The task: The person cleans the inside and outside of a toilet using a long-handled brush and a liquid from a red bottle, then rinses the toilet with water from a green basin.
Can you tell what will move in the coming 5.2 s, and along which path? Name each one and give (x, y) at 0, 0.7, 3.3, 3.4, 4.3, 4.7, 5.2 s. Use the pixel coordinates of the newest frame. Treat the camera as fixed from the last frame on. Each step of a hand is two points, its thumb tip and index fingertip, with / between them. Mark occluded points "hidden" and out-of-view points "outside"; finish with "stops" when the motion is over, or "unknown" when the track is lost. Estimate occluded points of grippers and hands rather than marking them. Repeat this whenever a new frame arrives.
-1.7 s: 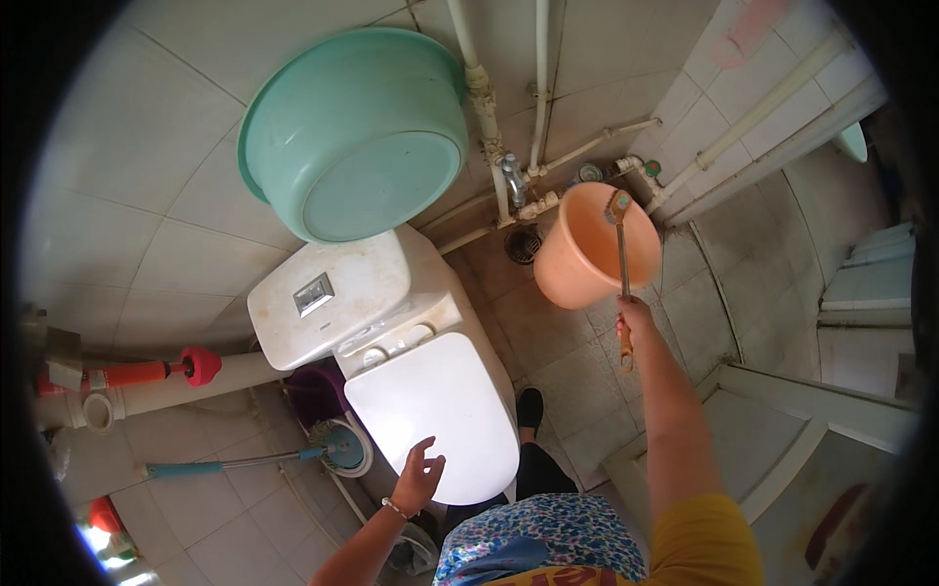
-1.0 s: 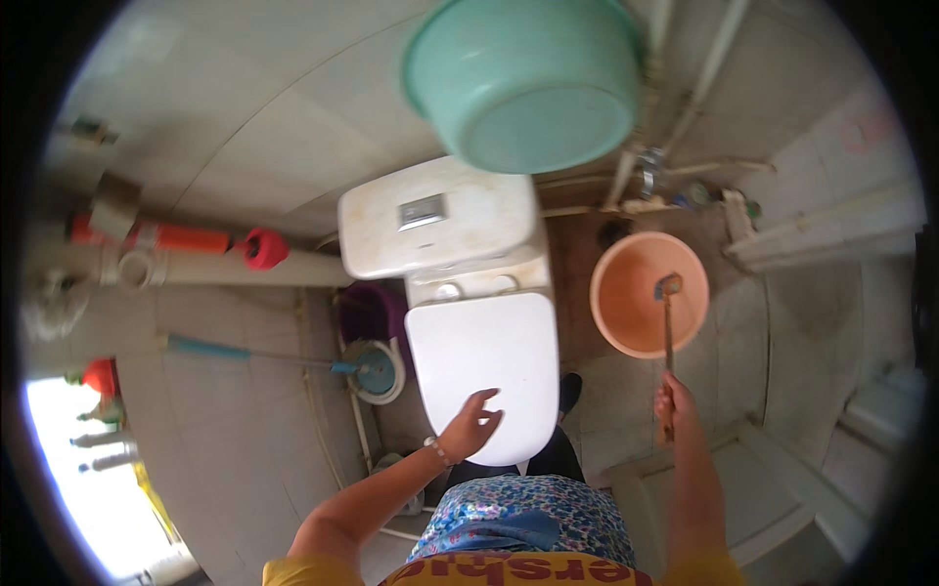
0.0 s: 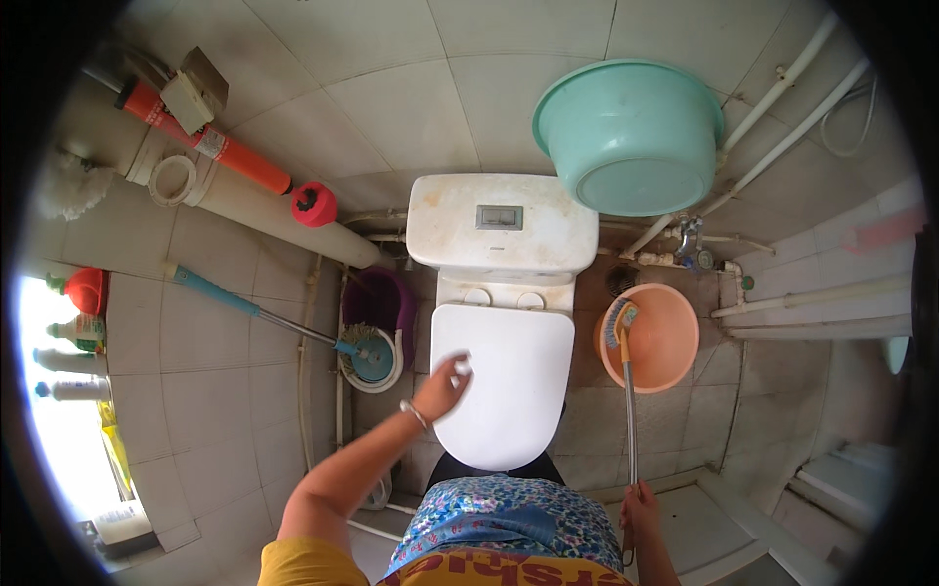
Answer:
long-handled scrub brush: (631, 410) (664, 416) (718, 428) (719, 430) (653, 393) (632, 394) (631, 406)
left hand: (468, 377)/(463, 356) (553, 135)/(544, 105) unknown
right hand: (628, 489)/(629, 487) (647, 510)/(645, 506) (698, 495)/(696, 487) (699, 498)/(696, 493) (685, 484)/(686, 473) (649, 503)/(656, 489) (633, 511)/(633, 497)

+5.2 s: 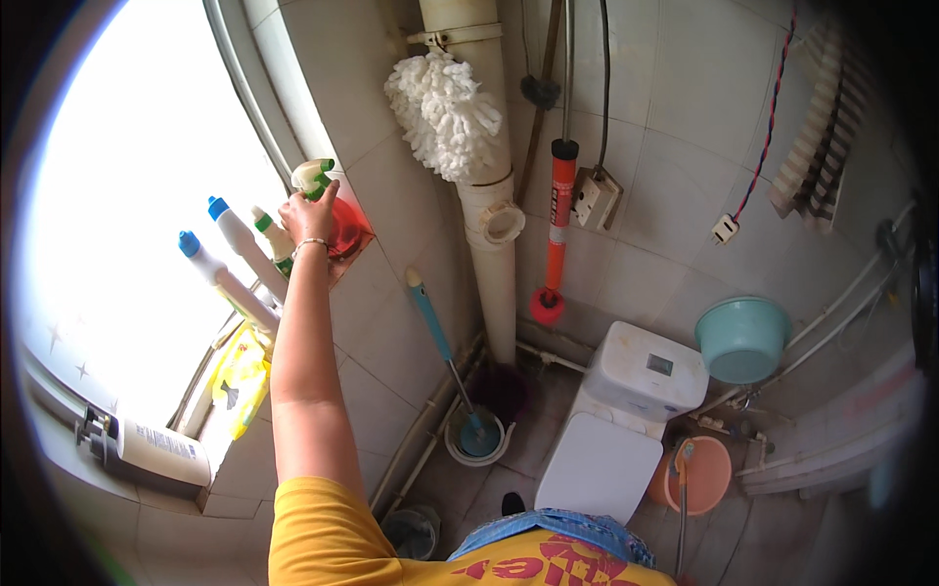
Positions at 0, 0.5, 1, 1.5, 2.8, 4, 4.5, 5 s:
long-handled scrub brush: (684, 513) (680, 528) (675, 536) (674, 535) (677, 519) (666, 513) (661, 509) (607, 498)
red plastic bottle: (345, 229) (352, 229) (494, 361) (584, 476) (623, 466) (604, 465) (602, 459) (562, 471)
green and white trigger spray head: (311, 177) (315, 169) (444, 290) (602, 411) (638, 435) (623, 429) (615, 420) (557, 452)
left hand: (336, 186)/(306, 196) (337, 167)/(328, 159) (447, 300)/(455, 287) (599, 426)/(600, 425) (634, 446)/(632, 438) (622, 440)/(618, 433) (613, 433)/(609, 429) (558, 457)/(552, 445)
right hand: outside/(668, 580) outside outside outside (674, 581)/(673, 577) (667, 577)/(668, 574) (667, 574)/(672, 565) (641, 537)/(642, 523)

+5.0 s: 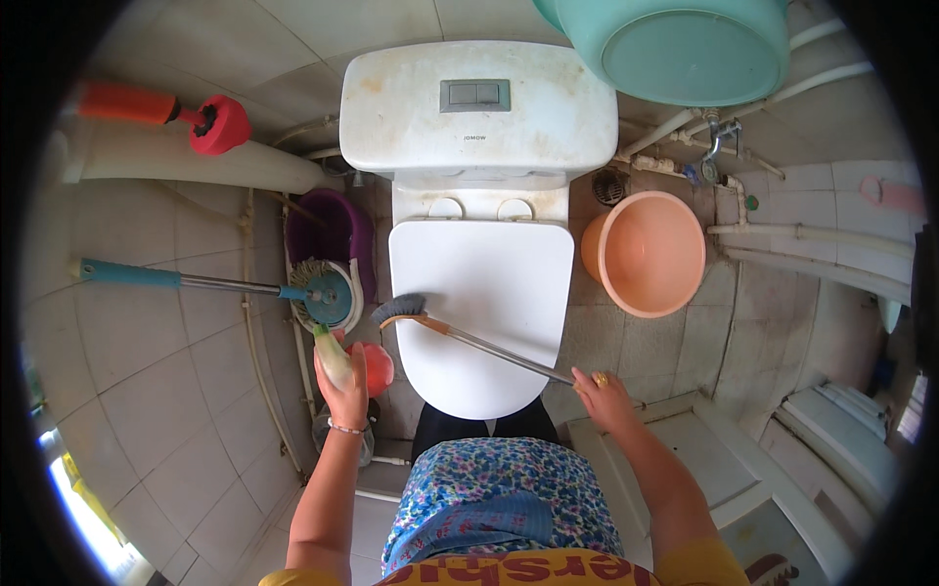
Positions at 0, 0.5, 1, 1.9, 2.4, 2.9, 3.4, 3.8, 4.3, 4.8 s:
red plastic bottle: (374, 369) (436, 392) (469, 404) (479, 370) (537, 289) (551, 232) (576, 220) (587, 218) stops
green and white trigger spray head: (333, 357) (400, 383) (421, 381) (450, 344) (291, 322) (305, 326) (306, 321) (308, 320) (314, 322) (315, 326)
left hand: (358, 348)/(340, 333) (431, 379)/(414, 361) (441, 407)/(428, 363) (467, 383)/(440, 332) (342, 336)/(309, 298) (340, 337)/(311, 308) (339, 335)/(312, 306) (341, 335)/(313, 306) (347, 338)/(318, 309) (347, 342)/(321, 311)
right hand: (582, 391)/(578, 370) (505, 401)/(518, 342) (469, 439)/(476, 362) (464, 400)/(498, 338) (518, 319)/(568, 271) (548, 261)/(584, 215) (571, 250)/(605, 207) (584, 248)/(616, 209) (592, 250)/(622, 212) (592, 250)/(621, 210)

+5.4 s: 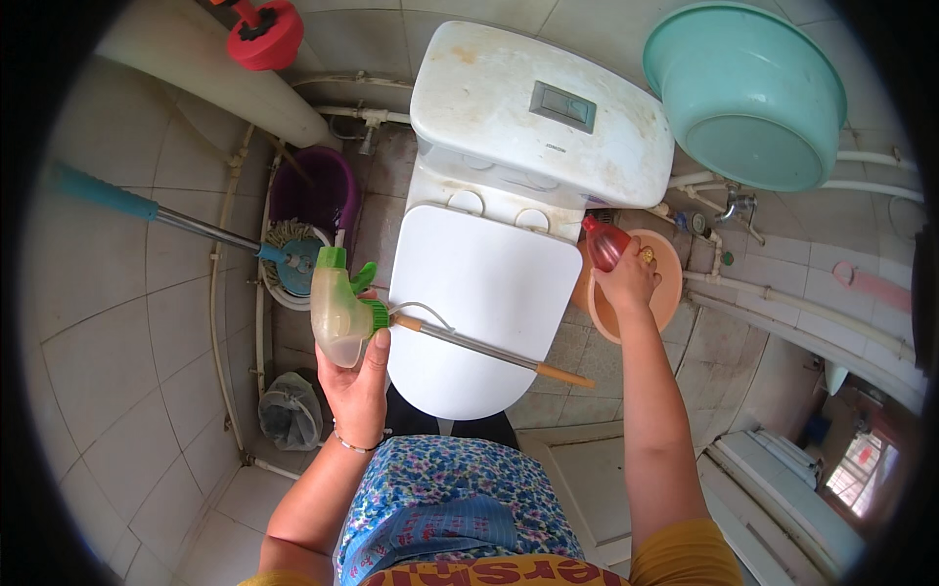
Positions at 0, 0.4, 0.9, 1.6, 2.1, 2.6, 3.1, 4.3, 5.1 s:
red plastic bottle: (607, 245) (560, 226) (514, 210) (504, 204) (508, 202) (580, 172) (572, 142) (664, 172) (671, 183)
green and white trigger spray head: (340, 308) (320, 314) (283, 320) (280, 323) (279, 325) (282, 335) (282, 344) (288, 337) (300, 339)
left hand: (382, 334)/(347, 294) (361, 336)/(326, 299) (319, 342)/(290, 305) unknown
right hand: (601, 272)/(635, 241) (556, 254)/(594, 215) (512, 242)/(547, 202) (501, 236)/(536, 192) (491, 236)/(538, 199) (573, 214)/(628, 151) (571, 183)/(616, 117) (648, 206)/(701, 172) (662, 218)/(707, 180)

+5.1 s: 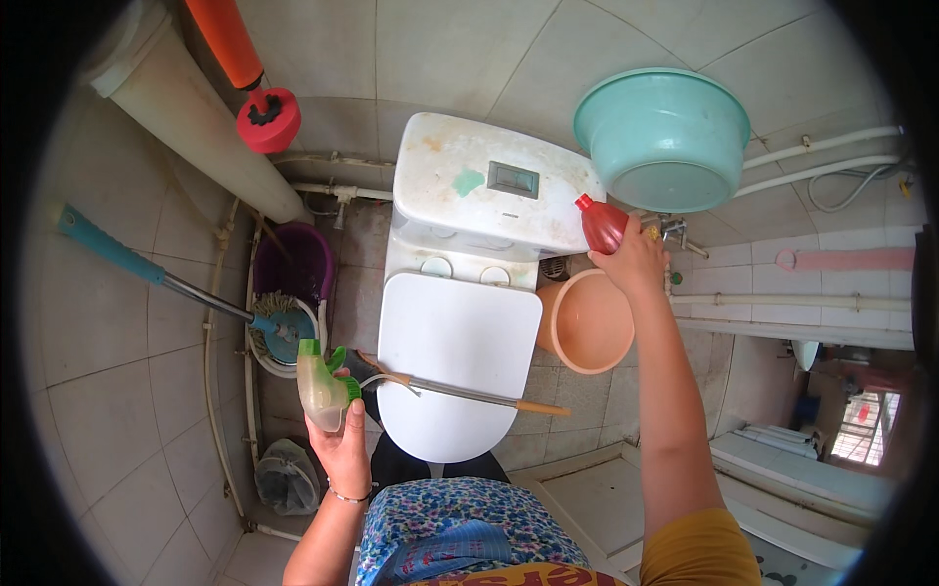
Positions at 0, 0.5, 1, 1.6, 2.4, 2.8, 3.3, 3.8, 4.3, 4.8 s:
red plastic bottle: (605, 226) (605, 214) (513, 338) (539, 425) hidden outside hidden outside hidden hidden
green and white trigger spray head: (323, 387) (318, 391) (111, 451) hidden hidden hidden hidden hidden hidden hidden
left hand: (358, 402)/(324, 374) (353, 405)/(321, 378) (244, 429)/(207, 337) unknown
right hand: (601, 256)/(634, 217) (591, 240)/(630, 211) (491, 379)/(547, 303) (501, 465)/(581, 363) outside/(728, 539) outside/(747, 583) outside outside/(761, 526) (623, 451)/(669, 350) (594, 476)/(632, 410)

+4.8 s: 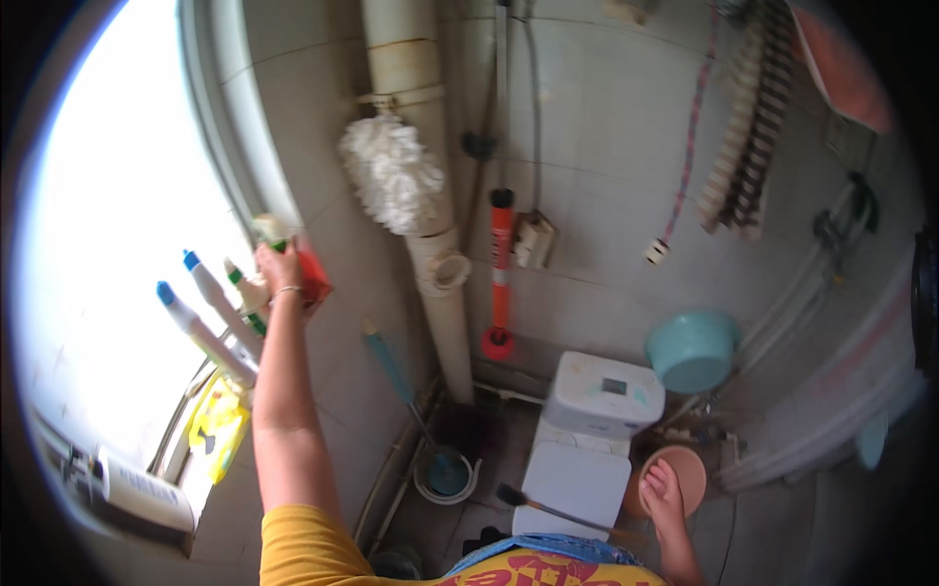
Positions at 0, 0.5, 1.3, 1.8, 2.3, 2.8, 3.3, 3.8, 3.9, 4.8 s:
left hand: (287, 239)/(264, 246) (360, 316)/(333, 297) (658, 518)/(657, 504) (723, 478)/(717, 471) (755, 470)/(745, 465) (769, 545)/(757, 547) (769, 561)/(757, 564) outside outside outside
right hand: (642, 486)/(659, 461) (709, 523)/(716, 517) (806, 540)/(805, 545) (856, 500)/(858, 504) (878, 423)/(881, 417) (871, 412)/(876, 399) (865, 425)/(870, 413) (812, 481)/(813, 468) (798, 476)/(798, 462) (616, 544)/(614, 541)

